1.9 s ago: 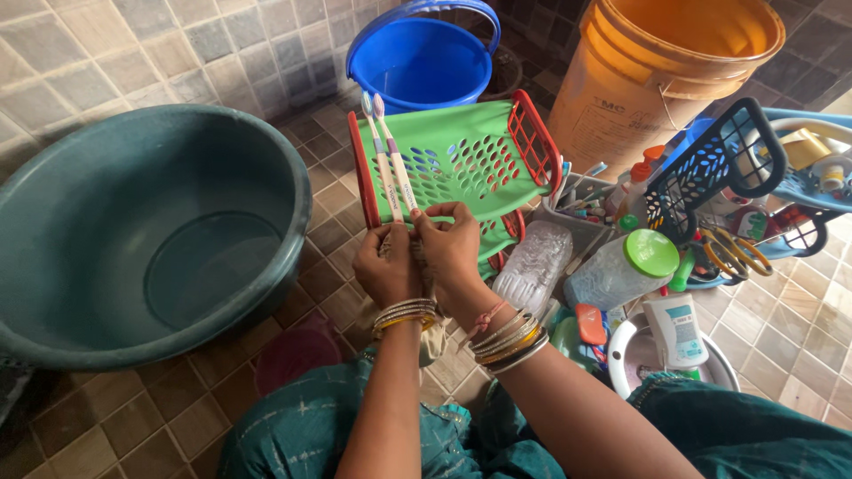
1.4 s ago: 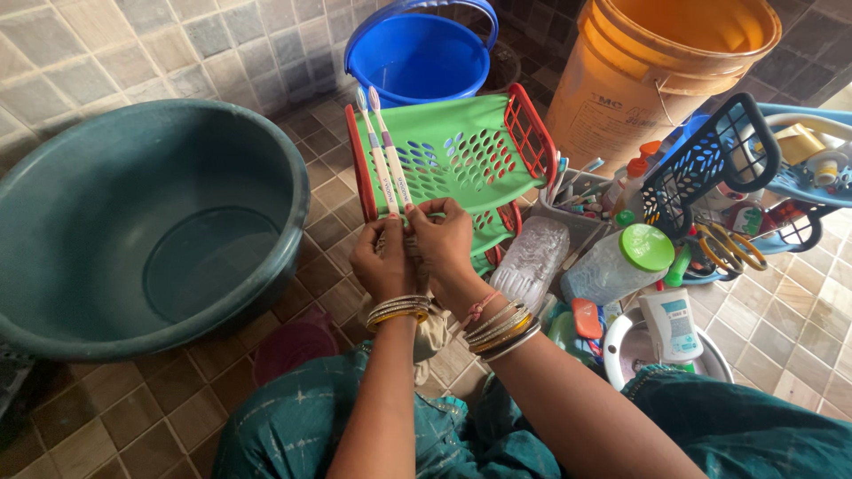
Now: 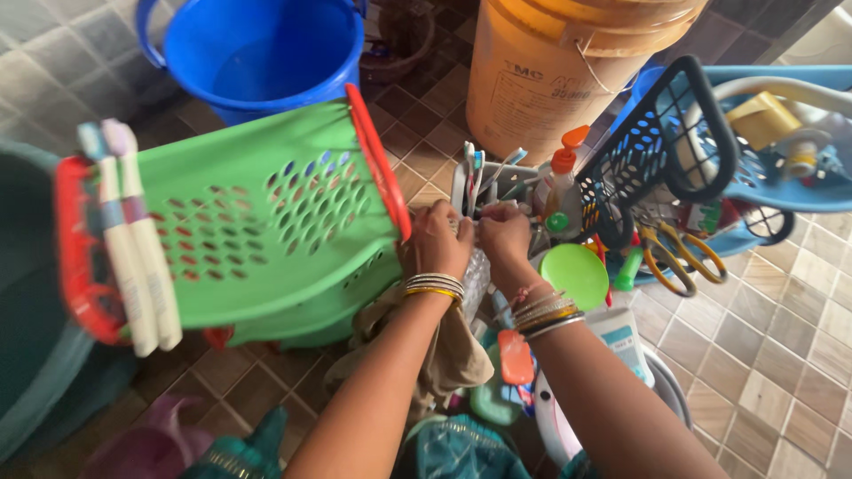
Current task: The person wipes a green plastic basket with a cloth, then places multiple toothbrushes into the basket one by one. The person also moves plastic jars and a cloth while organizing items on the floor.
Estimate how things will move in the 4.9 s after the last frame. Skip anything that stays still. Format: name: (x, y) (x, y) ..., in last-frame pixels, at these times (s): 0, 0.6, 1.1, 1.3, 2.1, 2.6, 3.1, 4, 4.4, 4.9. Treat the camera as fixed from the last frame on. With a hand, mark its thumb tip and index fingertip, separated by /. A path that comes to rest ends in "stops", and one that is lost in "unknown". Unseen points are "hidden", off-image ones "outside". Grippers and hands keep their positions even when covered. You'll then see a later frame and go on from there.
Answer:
white and blue Sensodyne toothbrush: (117, 239) (117, 239) (117, 239) (117, 239) (117, 239) (117, 239) (117, 239) (117, 239) (117, 239) (88, 239)
pink toothbrush with teal bristles: (475, 184) (475, 184) (462, 175) (482, 173) (431, 351) (323, 379) (55, 300) (16, 282) (43, 256) (51, 268)
beige cloth: (437, 353) (442, 322) (445, 312) (449, 322) outside outside outside (205, 440) (207, 431) (151, 470)
left hand: (466, 224)/(452, 223) (457, 199)/(450, 200) (456, 199)/(444, 190) (453, 198)/(433, 195) (435, 334)/(411, 309) (319, 398)/(316, 385) (220, 324)/(237, 327) (198, 304)/(225, 315) (182, 310)/(209, 322) (126, 330)/(115, 335)
right hand: (479, 219)/(481, 215) (466, 191)/(472, 190) (463, 184)/(470, 181) (487, 173)/(490, 169) (492, 237)/(475, 232) (424, 233)/(409, 227) (245, 311)/(237, 320) (187, 260)/(203, 236) (197, 243)/(212, 237) (140, 236)/(156, 247)

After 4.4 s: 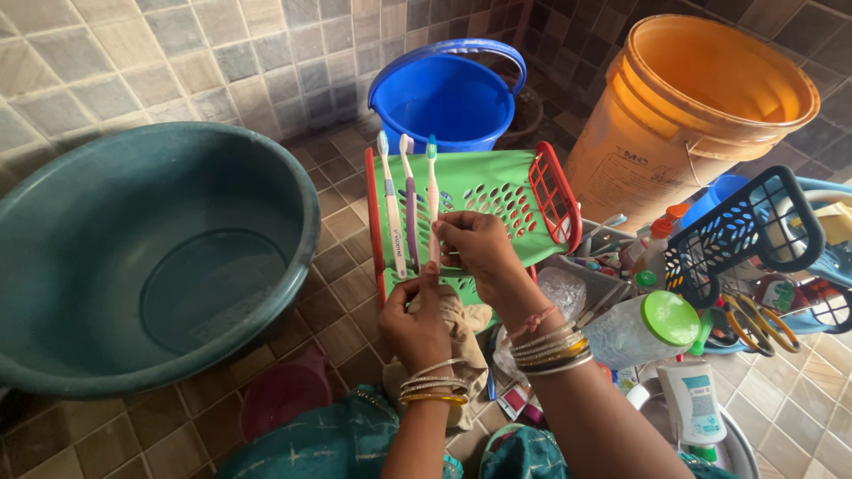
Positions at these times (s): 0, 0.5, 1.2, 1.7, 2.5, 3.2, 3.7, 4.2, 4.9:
white and blue Sensodyne toothbrush: (393, 208) (390, 205) (472, 204) (463, 226) (440, 185) (504, 251) stops
white and purple Sensodyne toothbrush: (411, 204) (406, 204) (501, 234) (493, 193) (447, 169) (524, 172) (533, 227) (510, 260) (484, 207)
pink toothbrush with teal bristles: (434, 202) (418, 211) (509, 231) (494, 208) (448, 185) (519, 196) (551, 245) (544, 262) (592, 234)
beige cloth: (455, 346) (441, 353) (460, 357) (452, 356) (448, 338) (477, 375) (479, 410) (474, 392) (474, 392)
left hand: (431, 265)/(431, 282) (408, 267)/(394, 270) (424, 203)/(421, 198) (412, 219)/(408, 214) (428, 227)/(425, 213) (492, 279)/(476, 284) (500, 320)/(489, 308) (517, 265)/(499, 250) (472, 211)/(476, 209)
right hand: (435, 226)/(434, 226) (403, 212)/(399, 223) (489, 222)/(487, 224) (500, 234)/(506, 220) (471, 185)/(471, 184) (508, 215)/(517, 215) (536, 262)/(520, 248) (522, 270)/(500, 253) (576, 241)/(561, 230)

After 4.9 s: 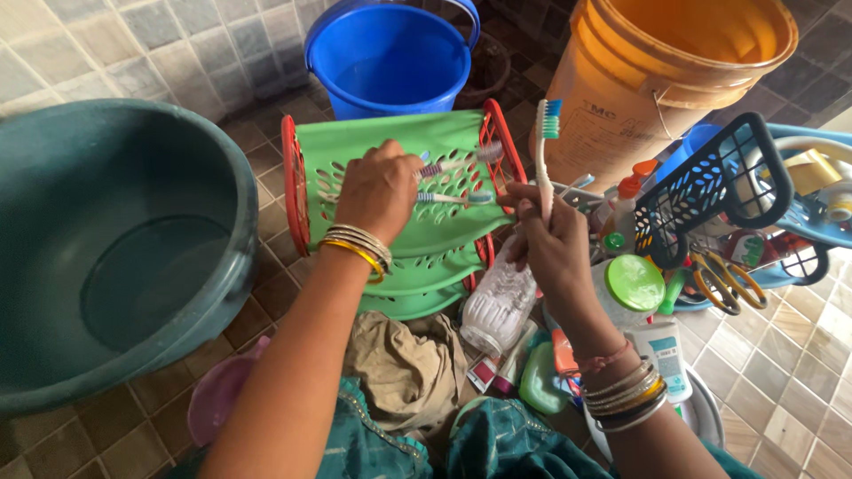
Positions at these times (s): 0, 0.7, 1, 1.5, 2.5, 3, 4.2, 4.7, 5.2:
white and purple Sensodyne toothbrush: (426, 170) (412, 214) (416, 213) (425, 215) stops
pink toothbrush with teal bristles: (545, 193) (516, 200) (528, 198) (510, 211) (418, 186) (424, 200) (440, 199) stops
left hand: (414, 177)/(418, 174) (404, 219)/(407, 209) (409, 219)/(418, 207) (429, 168)/(418, 165) (400, 191)/(407, 183) (411, 203)/(413, 198) (559, 241)/(562, 232) (552, 225)/(554, 224) (605, 166)/(610, 155)
right hand: (526, 202)/(512, 191) (503, 215)/(493, 197) (512, 211)/(498, 195) (515, 192)/(490, 189) (505, 170)/(499, 155) (490, 201)/(476, 189) (594, 230)/(586, 220) (568, 243)/(560, 225) (611, 173)/(612, 161)

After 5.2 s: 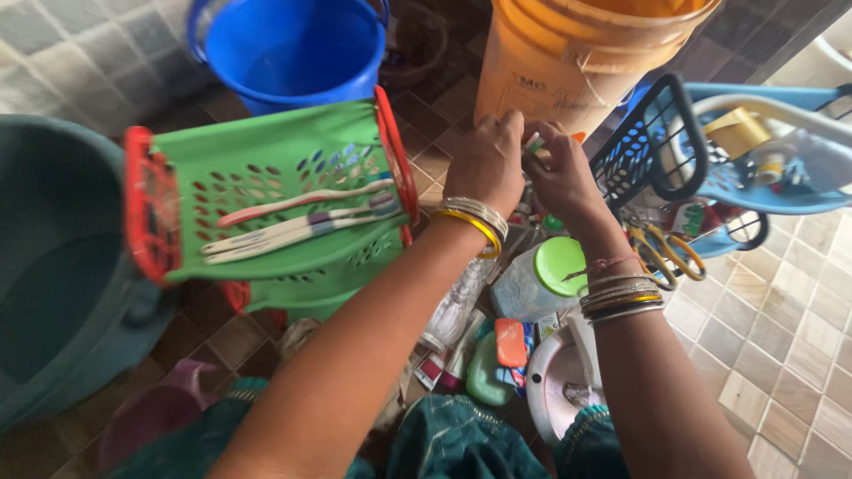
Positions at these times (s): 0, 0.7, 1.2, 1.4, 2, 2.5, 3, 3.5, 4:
green and purple toothbrush: (461, 195) (403, 277) (270, 110) (277, 138) (288, 182) (281, 198) (325, 191) stops
beige bunny kids' toothbrush: hidden (453, 282) (454, 182) (403, 121) (348, 153) (341, 164) (319, 167) (314, 177) hidden
white panda kids' toothbrush: hidden (456, 322) (464, 269) (415, 138) (472, 154) (473, 159) (475, 157) (475, 149) (411, 132)
left hand: (508, 146)/(512, 133) (427, 222)/(384, 181) (297, 117)/(291, 76) (331, 146)/(348, 128) (339, 179)/(341, 168) (338, 179)/(340, 186) (318, 174)/(324, 172) (303, 187)/(301, 192) (297, 165)/(297, 165)
right hand: (517, 152)/(518, 139) (432, 223)/(412, 212) (441, 139)/(430, 157) (357, 134)/(390, 113) (374, 173)/(371, 148) (387, 173)/(362, 151) (385, 173)/(368, 152) (384, 192)/(369, 152) (349, 120)/(363, 107)

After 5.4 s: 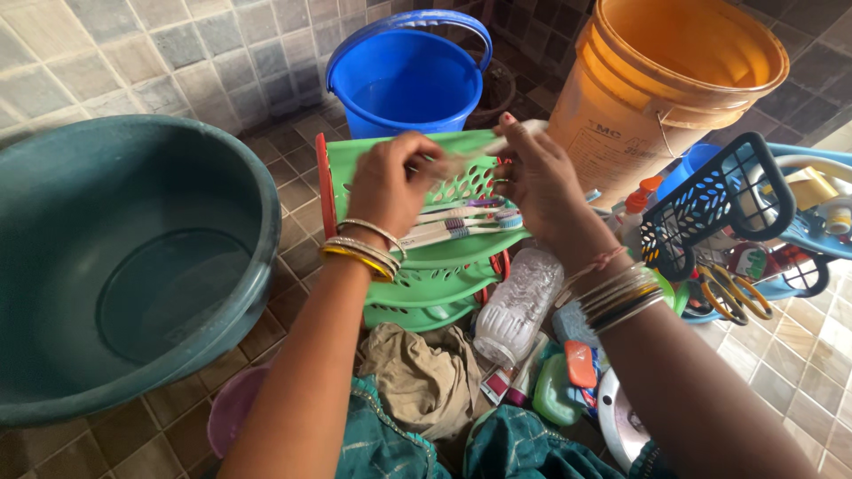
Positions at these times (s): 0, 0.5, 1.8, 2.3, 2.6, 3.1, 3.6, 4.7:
white panda kids' toothbrush: hidden hidden hidden hidden hidden hidden (455, 193) (426, 191)
left hand: (445, 167)/(439, 161) (404, 192)/(410, 183) (451, 339)/(449, 332) (428, 284)/(420, 273) (441, 292)/(437, 283) (509, 317)/(512, 309) (421, 198)/(418, 194) (394, 205)/(401, 198)
right hand: (517, 121)/(500, 135) (487, 166)/(489, 159) (460, 299)/(471, 298) (458, 327)/(450, 313) (460, 324)/(454, 311) (496, 329)/(509, 303) (526, 210)/(530, 201) (465, 196)/(466, 186)

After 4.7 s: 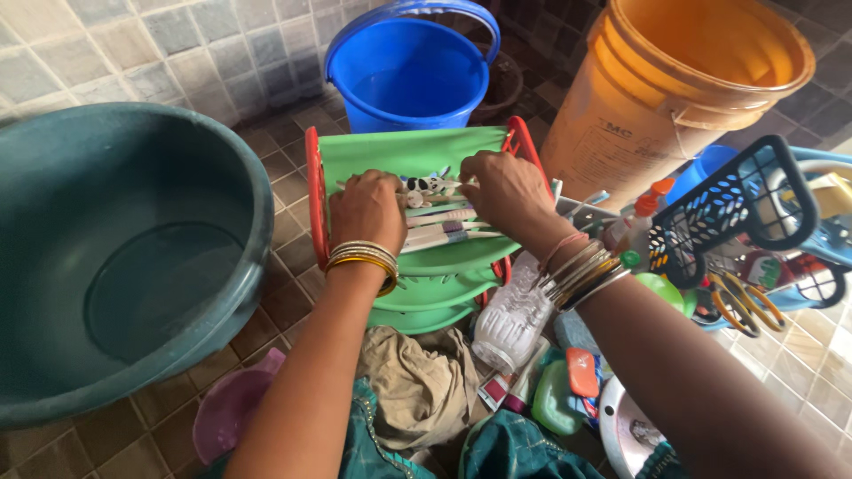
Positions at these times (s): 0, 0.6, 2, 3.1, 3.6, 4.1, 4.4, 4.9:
white panda kids' toothbrush: (423, 184) (439, 192) stops
white toothbrush with green stripes: hidden hidden hidden (441, 157) (435, 175) (439, 186) (446, 185) (446, 185)
white toothbrush with light blue head: hidden hidden (653, 184) (387, 149) (374, 226) (374, 231) (366, 209) (448, 141)
left hand: (389, 198)/(397, 191) (570, 244)/(595, 203) (634, 196)/(636, 183) (378, 129)/(401, 127) (414, 162)/(416, 157) (415, 174)/(413, 173) (432, 149)/(418, 138) (439, 155)/(439, 133)
right hand: (464, 190)/(466, 180) (589, 236)/(587, 220) (666, 176)/(676, 163) (501, 152)/(491, 141) (481, 188)/(471, 170) (470, 197)/(456, 179) (469, 166)/(469, 143) (537, 109)/(538, 107)

